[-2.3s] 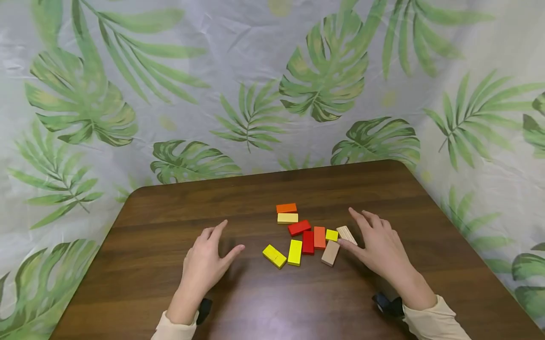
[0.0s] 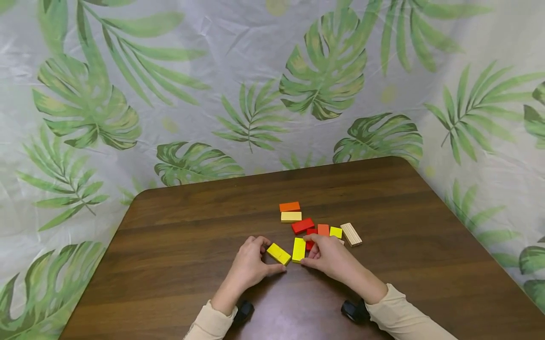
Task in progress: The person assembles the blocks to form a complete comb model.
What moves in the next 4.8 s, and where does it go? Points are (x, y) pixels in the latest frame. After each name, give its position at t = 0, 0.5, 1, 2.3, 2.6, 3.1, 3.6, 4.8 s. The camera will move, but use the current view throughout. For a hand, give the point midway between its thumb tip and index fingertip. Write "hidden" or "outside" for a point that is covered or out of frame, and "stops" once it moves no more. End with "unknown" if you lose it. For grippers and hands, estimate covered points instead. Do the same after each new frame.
yellow rectangular block: (278, 253) (279, 254) (274, 251) (263, 222) stops
yellow rectangular block: (299, 249) (299, 250) (299, 249) (299, 250) (299, 250) (299, 252) (298, 255) (280, 253)
left hand: (282, 257) (284, 257) (278, 252) (267, 222) stops
right hand: (306, 251) (306, 251) (306, 251) (306, 251) (306, 251) (305, 254) (304, 255) (287, 252)

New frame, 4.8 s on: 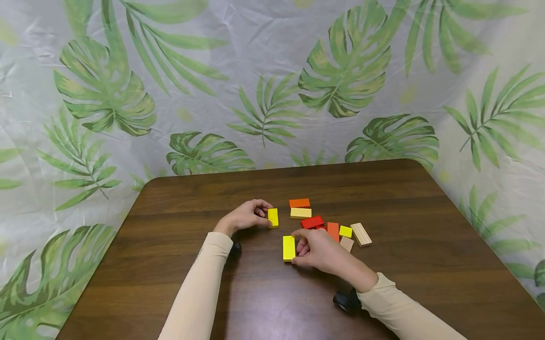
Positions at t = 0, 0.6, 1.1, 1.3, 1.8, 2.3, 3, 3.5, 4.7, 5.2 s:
yellow rectangular block: (289, 248) (278, 242) (274, 237) stops
right hand: (296, 248) (284, 242) (280, 237) (280, 236) (280, 237) (280, 238) (279, 237) (286, 236) (349, 224) (359, 231)

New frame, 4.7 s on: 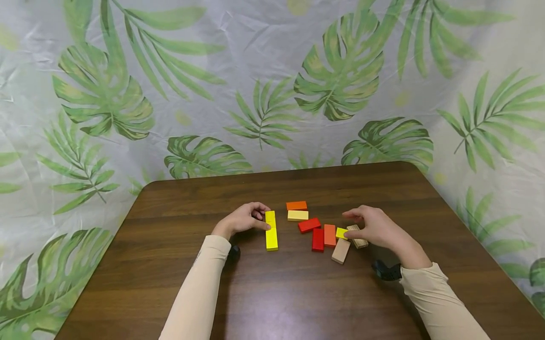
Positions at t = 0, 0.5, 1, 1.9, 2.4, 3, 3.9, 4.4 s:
striped natural wood block: (358, 237) (357, 236) (357, 237) (357, 235) (356, 231) (348, 222) (328, 226) (319, 235)
right hand: (345, 226) (356, 232) (359, 233) (360, 233) (359, 230) (352, 222) (332, 228) (324, 237)

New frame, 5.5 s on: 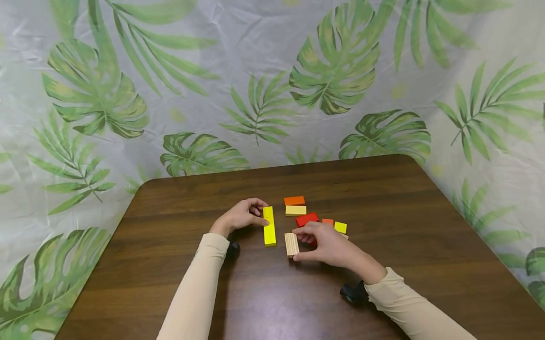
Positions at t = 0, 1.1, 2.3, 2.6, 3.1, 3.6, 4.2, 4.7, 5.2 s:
striped natural wood block: (292, 245) (280, 250) (274, 255) stops
left hand: (272, 215) (272, 214) (272, 215) (272, 215) (272, 215) (272, 215) (272, 214) (271, 219) (273, 235)
right hand: (297, 246) (285, 250) (279, 255) stops

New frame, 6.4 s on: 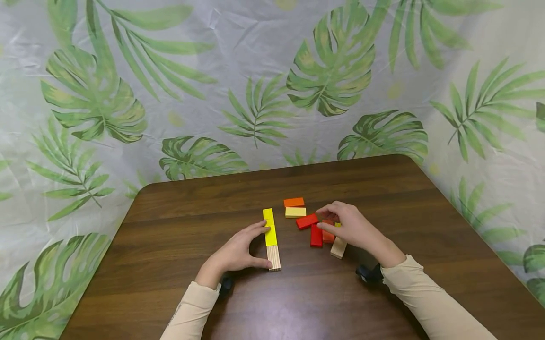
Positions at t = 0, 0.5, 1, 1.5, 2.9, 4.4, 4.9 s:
right hand: (321, 220) (335, 219) (335, 222) (338, 220) (348, 227) (349, 223) (338, 228)

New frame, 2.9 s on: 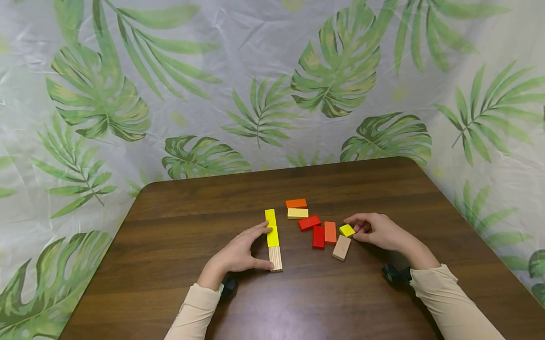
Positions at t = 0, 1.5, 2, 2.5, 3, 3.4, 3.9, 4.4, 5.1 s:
small yellow cube: (347, 230) (345, 224) (333, 228) (317, 243) (302, 257) (296, 264) (289, 270) (285, 271) (280, 272)
right hand: (351, 229) (352, 225) (340, 230) (325, 245) (310, 258) (304, 265) (297, 271) (292, 272) (290, 273)

